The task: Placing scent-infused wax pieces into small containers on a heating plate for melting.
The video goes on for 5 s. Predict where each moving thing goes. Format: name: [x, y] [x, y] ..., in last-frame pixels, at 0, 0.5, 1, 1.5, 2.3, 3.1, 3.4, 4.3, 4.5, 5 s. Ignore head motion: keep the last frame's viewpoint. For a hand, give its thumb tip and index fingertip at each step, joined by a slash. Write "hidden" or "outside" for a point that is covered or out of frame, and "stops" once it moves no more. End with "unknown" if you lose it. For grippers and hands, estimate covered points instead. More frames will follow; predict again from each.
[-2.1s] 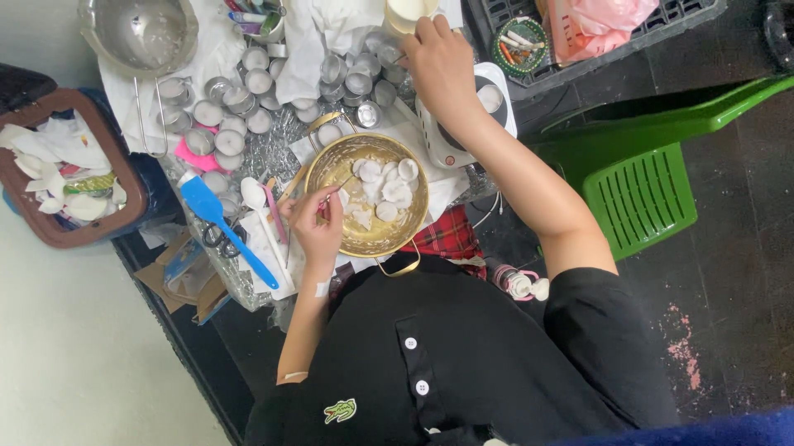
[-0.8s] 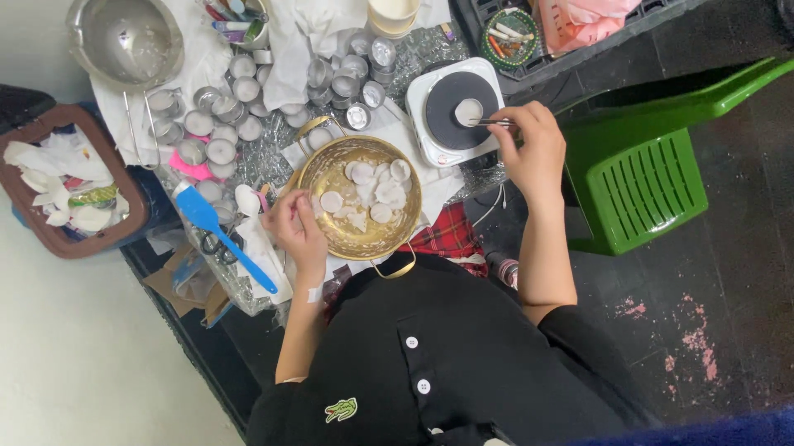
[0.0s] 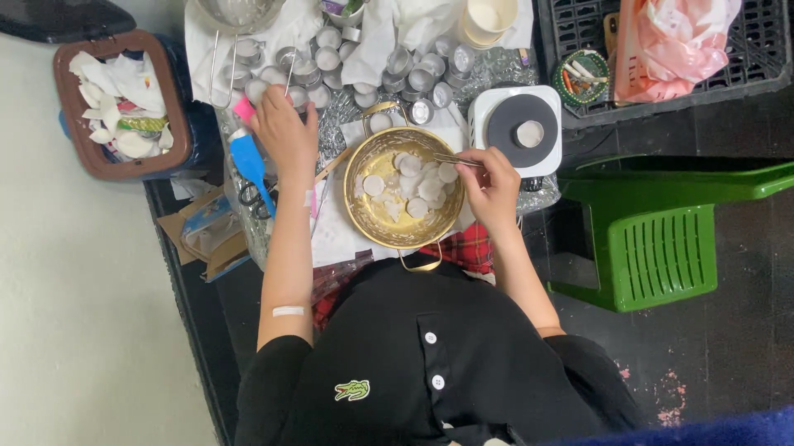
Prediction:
metal tweezers: [457, 160] [474, 170] [543, 169] [547, 170] [549, 156] [548, 155] [550, 155] [563, 155] [563, 151] [564, 139]
thin metal pick: [289, 74] [390, 105] [513, 116] [531, 119] [522, 110] [494, 135] [511, 132] [534, 124] [537, 127] [530, 130]
tealight tin with white wax: [329, 125] [397, 138] [486, 143] [507, 138] [510, 132] [513, 133] [516, 132] hidden hidden [522, 134]
left hand: [315, 109]/[284, 93] [406, 155]/[388, 121] [485, 161]/[488, 128] [502, 156]/[513, 126] [494, 142]/[499, 122] [472, 135]/[471, 133] [498, 133]/[498, 130] [522, 130]/[521, 126] [524, 133]/[525, 128] [520, 130]/[515, 131]
right hand: [459, 165]/[463, 157] [476, 174]/[479, 168] [546, 177]/[547, 169] [549, 177]/[552, 171] [548, 161]/[556, 153] [553, 156]/[557, 153] [553, 158]/[557, 155] [561, 160]/[569, 153] [563, 158]/[570, 150] [568, 146]/[574, 138]

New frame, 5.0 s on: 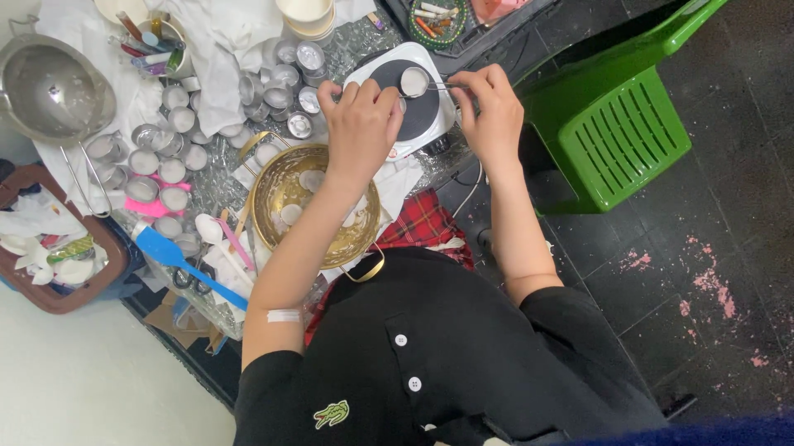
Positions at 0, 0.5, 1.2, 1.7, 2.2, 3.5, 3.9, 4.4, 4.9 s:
metal tweezers: [447, 85] [433, 89] [432, 104] stops
thin metal pick: [404, 95] [404, 94] [411, 106] [416, 104] [422, 101] hidden hidden hidden hidden
left hand: [395, 100]/[391, 104] [390, 98]/[387, 99] [402, 108]/[396, 111] [401, 96]/[395, 102] [413, 103]/[408, 107] [400, 101]/[392, 108] [406, 107]/[398, 113] stops
right hand: [454, 91]/[454, 81] [443, 88]/[445, 80] [444, 99]/[445, 94] stops

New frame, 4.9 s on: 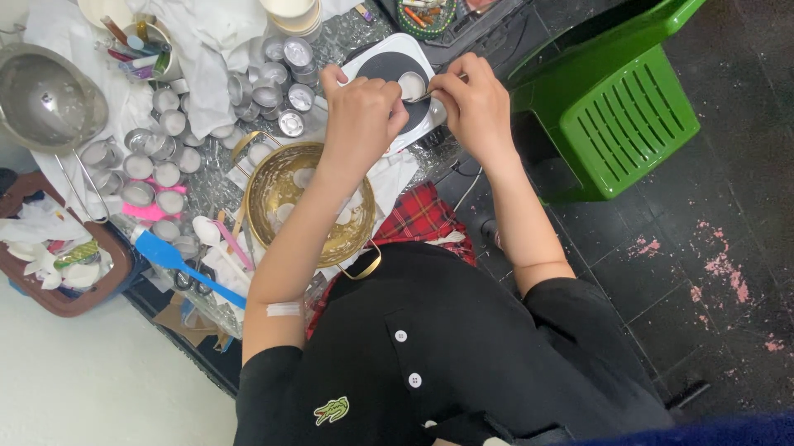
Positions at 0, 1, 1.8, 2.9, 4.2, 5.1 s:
metal tweezers: [422, 97] [425, 95] [427, 90] [450, 83] [451, 89] [451, 89]
thin metal pick: hidden [410, 82] [413, 85] [395, 87] [414, 91] [413, 90]
left hand: [397, 102]/[391, 111] [402, 89]/[395, 96] [404, 93]/[397, 100] [387, 92]/[379, 100] [404, 97]/[398, 105] [401, 96]/[396, 102]
right hand: [435, 92]/[435, 87] [434, 92]/[436, 87] [436, 92]/[438, 87] [458, 88]/[459, 80] [460, 93]/[461, 84] [460, 95]/[462, 85]

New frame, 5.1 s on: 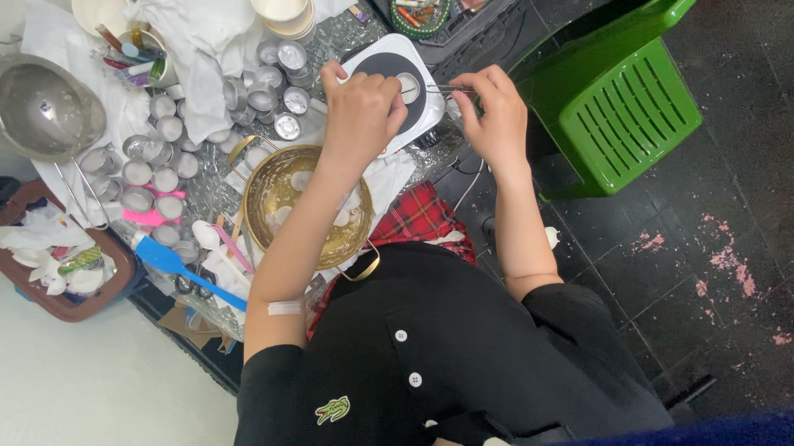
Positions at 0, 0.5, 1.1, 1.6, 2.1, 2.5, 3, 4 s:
metal tweezers: [445, 89] [432, 95] [342, 163] [338, 162] [342, 162] [333, 172] [340, 174] [337, 178]
thin metal pick: [407, 90] [374, 100] [302, 179] [311, 189] [303, 204] [311, 205] [306, 211] [313, 197]
left hand: [396, 97]/[391, 103] [361, 115]/[361, 114] [297, 198]/[293, 189] [305, 212]/[301, 205] [296, 229]/[295, 224] [306, 233]/[302, 227] [307, 227]/[301, 219] [311, 221]/[308, 215]
right hand: [455, 95]/[456, 85] [443, 99]/[438, 91] [351, 167]/[343, 164] [346, 167]/[342, 168] [348, 164]/[345, 159] [334, 178]/[332, 167] [342, 178]/[343, 169] [351, 175]/[342, 187]

